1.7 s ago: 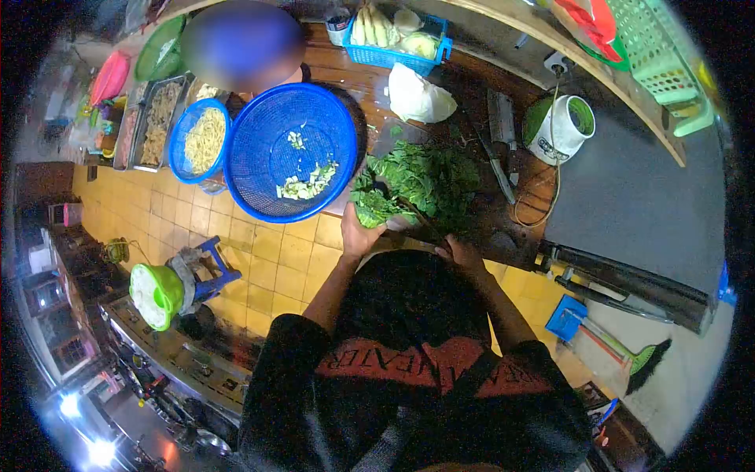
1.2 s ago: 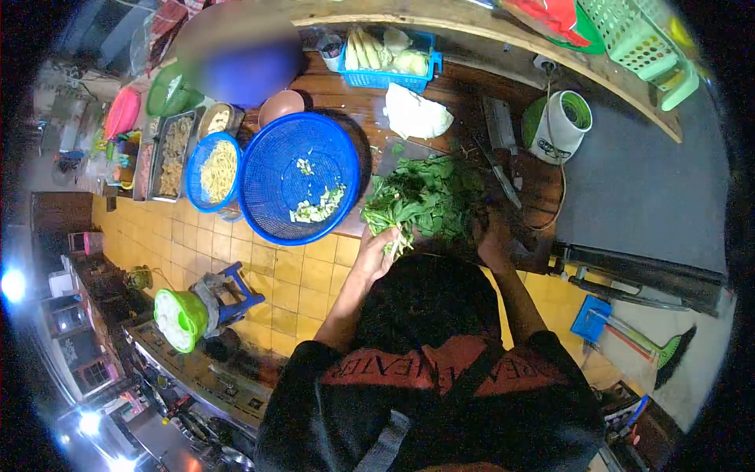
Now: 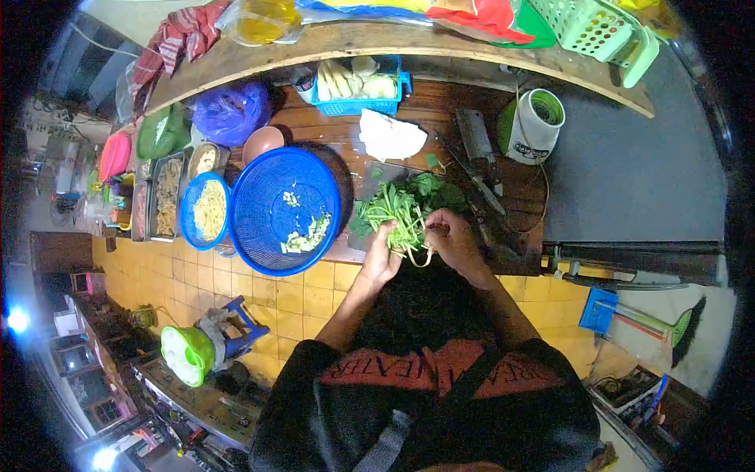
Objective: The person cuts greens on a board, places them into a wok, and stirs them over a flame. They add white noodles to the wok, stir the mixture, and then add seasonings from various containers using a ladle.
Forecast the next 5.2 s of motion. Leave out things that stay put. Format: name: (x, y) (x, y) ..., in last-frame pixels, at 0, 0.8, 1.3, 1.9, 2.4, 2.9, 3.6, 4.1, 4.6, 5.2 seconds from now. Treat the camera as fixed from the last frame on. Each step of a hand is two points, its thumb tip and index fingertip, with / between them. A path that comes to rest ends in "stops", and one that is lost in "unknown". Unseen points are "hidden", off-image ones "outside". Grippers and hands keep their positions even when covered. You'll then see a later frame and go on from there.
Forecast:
kitchen knife: (484, 230) hidden hidden hidden hidden (468, 218) (397, 240) (400, 236) (417, 239) (407, 243)
thin vegetable tie: (419, 254) (441, 254) (453, 265) hidden hidden hidden (501, 232) stops
left hand: (393, 222)/(401, 215) (404, 217)/(428, 210) (386, 203)/(397, 205) (373, 242)/(353, 222) (363, 254)/(340, 233) (386, 248)/(369, 226) (387, 258)/(364, 237) (376, 252)/(366, 240) (376, 251)/(361, 235) (379, 252)/(353, 230)
right hand: (428, 232)/(428, 227) (450, 230)/(448, 228) (474, 236)/(472, 234) (476, 234)/(491, 205) (480, 241)/(489, 221) (471, 246)/(479, 228) (422, 273)/(422, 254) (410, 259)/(419, 246) (431, 274)/(440, 257) (430, 279)/(437, 258)

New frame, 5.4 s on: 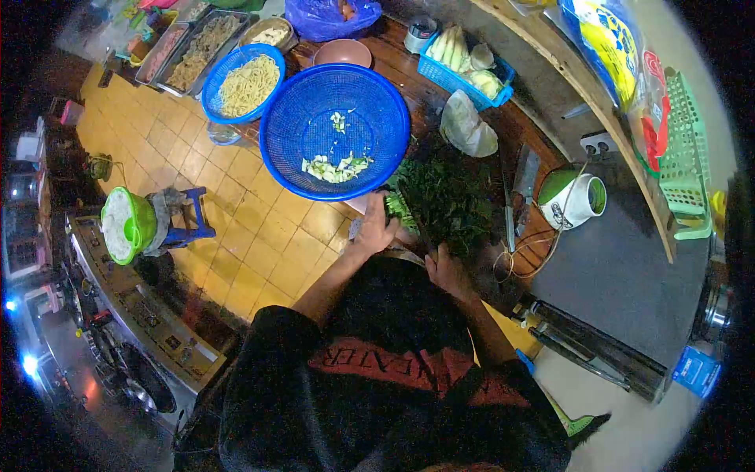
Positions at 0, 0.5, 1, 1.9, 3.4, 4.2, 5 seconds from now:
bunch of leafy greens: (436, 201) (439, 205) (441, 207) (437, 209) (434, 192) (439, 192) (354, 136)
kitchen knife: (415, 219) (416, 225) (412, 222) (432, 226) hidden hidden hidden
left hand: (399, 218)/(387, 192) (396, 204)/(394, 198) (396, 199)/(393, 194) (395, 200)/(391, 197) (420, 208)/(405, 192) (445, 178)/(439, 169) (328, 120)/(317, 118)
right hand: (426, 260)/(440, 246) (423, 257)/(437, 249) (416, 248)/(430, 236) (425, 258)/(436, 246) (436, 229)/(465, 196) (454, 176)/(458, 168) (436, 151)/(439, 132)

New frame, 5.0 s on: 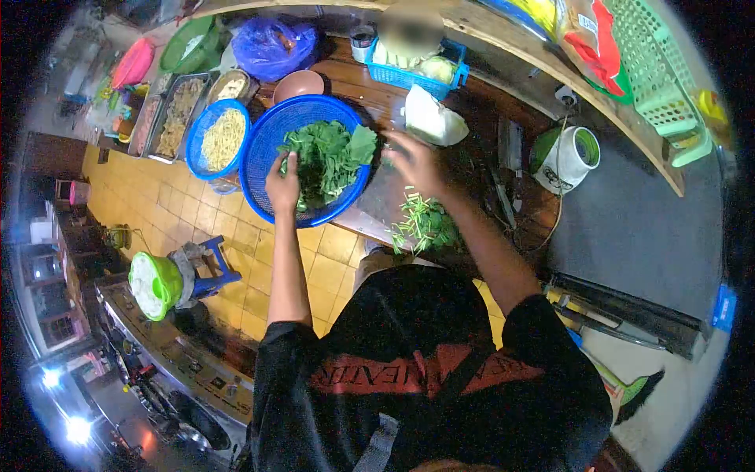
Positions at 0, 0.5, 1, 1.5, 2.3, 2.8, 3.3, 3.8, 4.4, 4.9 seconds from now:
bunch of leafy greens: (328, 159) (317, 166) (317, 166) (317, 166) (308, 167) (320, 164) (320, 164) (313, 172) (244, 231) (180, 226)
large blue colander: (307, 160) (307, 160) (307, 160) (307, 160) (307, 160) (307, 160) (304, 161) (300, 170) (248, 229) (187, 224)
left hand: (290, 155)/(282, 155) (405, 250)/(387, 228) (402, 250)/(394, 236) (401, 243)/(399, 241) (311, 187)/(293, 179) (310, 235)/(286, 235) (301, 217)/(310, 220) (303, 228)/(307, 218) (247, 294)/(246, 292) (197, 275)/(198, 269)
right hand: (389, 154)/(388, 135) (436, 243)/(463, 208) (395, 237)/(389, 199) (396, 206)/(384, 183) (316, 165)/(316, 134) (383, 187)/(381, 159) (400, 202)/(393, 186) (403, 222)/(390, 206) (447, 209)/(442, 196) (195, 189)/(190, 175)

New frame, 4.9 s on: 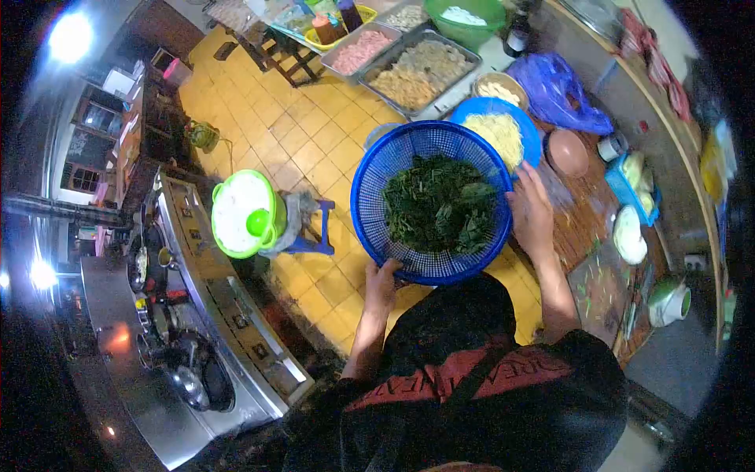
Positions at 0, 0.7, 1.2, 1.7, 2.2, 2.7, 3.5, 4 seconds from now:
bunch of leafy greens: (440, 204) (335, 1) outside outside outside hidden hidden hidden
large blue colander: (432, 203) outside outside outside outside hidden hidden hidden
handful of chopped greens: hidden hidden hidden (391, 7) hidden hidden (124, 225) (141, 264)
left hand: (396, 262)/(399, 256) (216, 154)/(218, 155) (198, 113)/(203, 114) (235, 119)/(239, 123) (256, 139)/(259, 143) (235, 144)/(241, 150) (210, 215)/(213, 220) (177, 228)/(181, 231)
right hand: (519, 193)/(523, 174) (382, 6)/(384, 7) outside outside (403, 3)/(410, 1) outside (103, 217)/(107, 223) (155, 221)/(157, 222)

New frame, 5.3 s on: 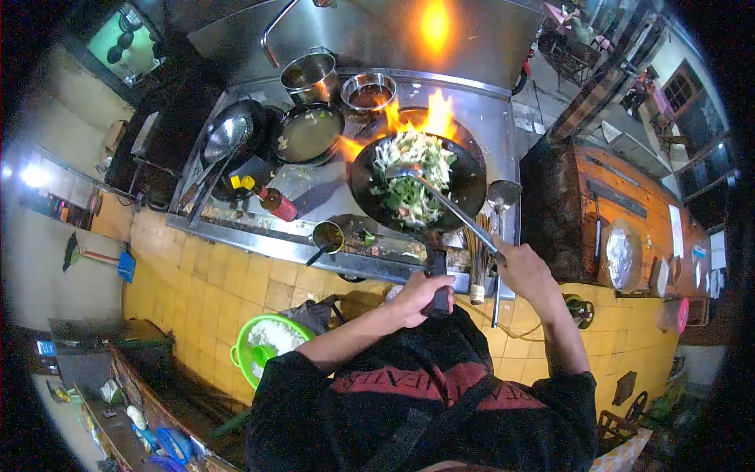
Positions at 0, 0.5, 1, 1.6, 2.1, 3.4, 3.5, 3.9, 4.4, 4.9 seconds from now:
handful of chopped greens: (412, 183) (420, 159) (410, 165) (421, 176) (415, 155) (410, 142) stops
black wok with handle: (418, 179) (416, 155) (415, 171) (417, 156) (417, 147) stops
long metal ladle: (441, 201) (442, 200) (452, 199) (457, 211) (456, 196) (431, 170) (430, 176) (438, 174) (432, 199) (432, 199)
left hand: (451, 277)/(452, 284) (425, 254)/(426, 257) (444, 228)/(445, 235) (429, 232)/(430, 243) (426, 240)/(424, 245) (363, 305)/(363, 306) (362, 310)/(364, 310) (348, 334)/(349, 334) (390, 423)/(397, 437) outside
right hand: (507, 265)/(499, 239) (497, 265)/(491, 238) (508, 243)/(496, 220) (510, 272)/(502, 245) (512, 253)/(505, 227) (469, 226)/(472, 207) (477, 229)/(476, 207) (442, 228)/(445, 232) (440, 313)/(445, 293) (403, 325)/(406, 319)

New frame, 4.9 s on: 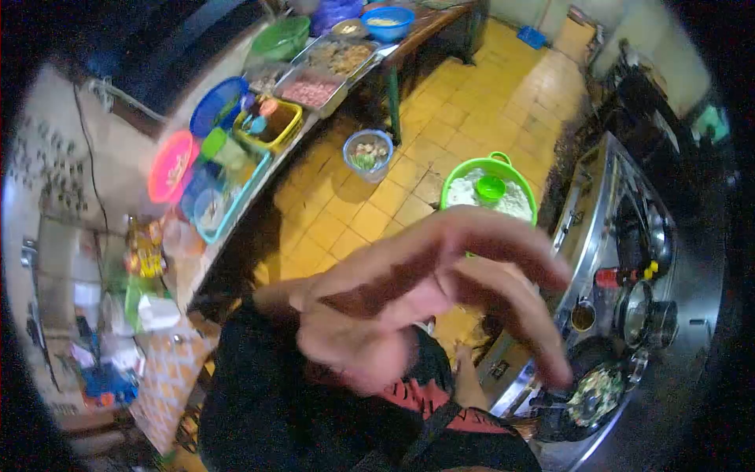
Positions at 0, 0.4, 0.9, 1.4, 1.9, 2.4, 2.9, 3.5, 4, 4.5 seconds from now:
green colander of white noodles: (281, 40) (281, 40) (281, 40) (281, 40) (277, 37) (278, 28) (355, 134) (441, 313) (521, 363) (545, 362)
left hand: (470, 375)/(554, 297) (107, 200)/(114, 142) (165, 65)/(179, 37) (220, 3)/outside (257, 110)/(252, 111) (254, 66)/(263, 70) (320, 156)/(326, 150) (407, 275)/(432, 271) (489, 339)/(509, 328) (522, 332)/(542, 319)
right hand: (460, 335)/(461, 337) (446, 266)/(450, 269) (348, 93)/(352, 94) (294, 38)/(302, 40) (295, 39)/(296, 40) (319, 27)/(317, 22) (370, 148)/(377, 150) (424, 305)/(444, 290) (492, 358)/(521, 334) (528, 360)/(540, 350)

